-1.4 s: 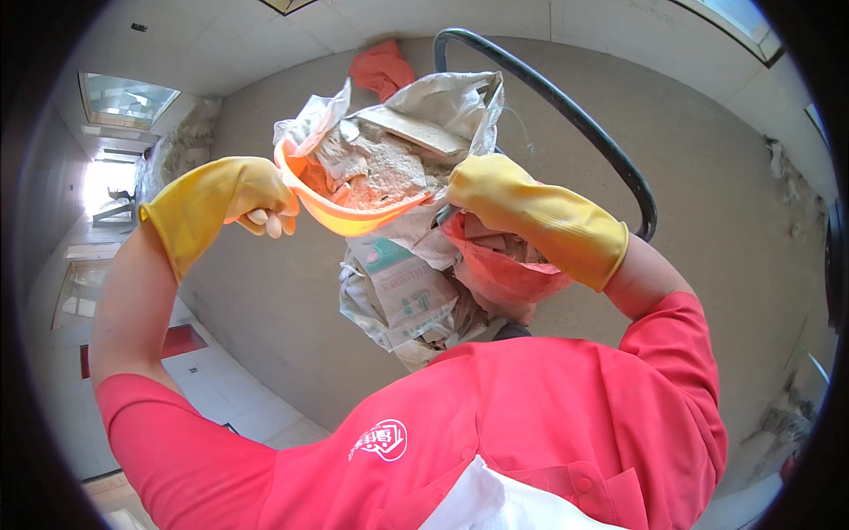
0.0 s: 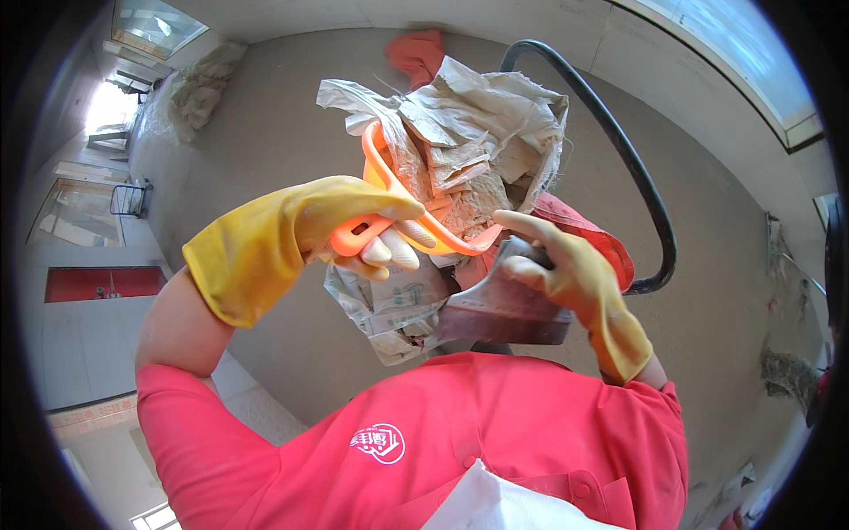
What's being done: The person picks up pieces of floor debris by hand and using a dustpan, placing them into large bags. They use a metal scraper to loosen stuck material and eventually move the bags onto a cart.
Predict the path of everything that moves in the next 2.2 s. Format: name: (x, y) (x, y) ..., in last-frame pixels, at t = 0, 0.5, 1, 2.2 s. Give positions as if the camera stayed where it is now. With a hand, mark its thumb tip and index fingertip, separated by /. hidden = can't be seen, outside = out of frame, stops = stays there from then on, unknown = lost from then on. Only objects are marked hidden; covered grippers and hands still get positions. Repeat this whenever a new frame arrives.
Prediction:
orange plastic dustpan: (395, 196) (405, 177) (442, 163) (432, 119)
wide metal scraper: (504, 302) (457, 267) (477, 224) (507, 160)
left hand: (416, 209)/(418, 242) (447, 204)/(440, 246) (407, 129)/(407, 175) (367, 128)/(359, 139)
right hand: (511, 270)/(505, 216) (462, 266)/(461, 223) (482, 229)/(508, 207) (505, 150)/(490, 121)

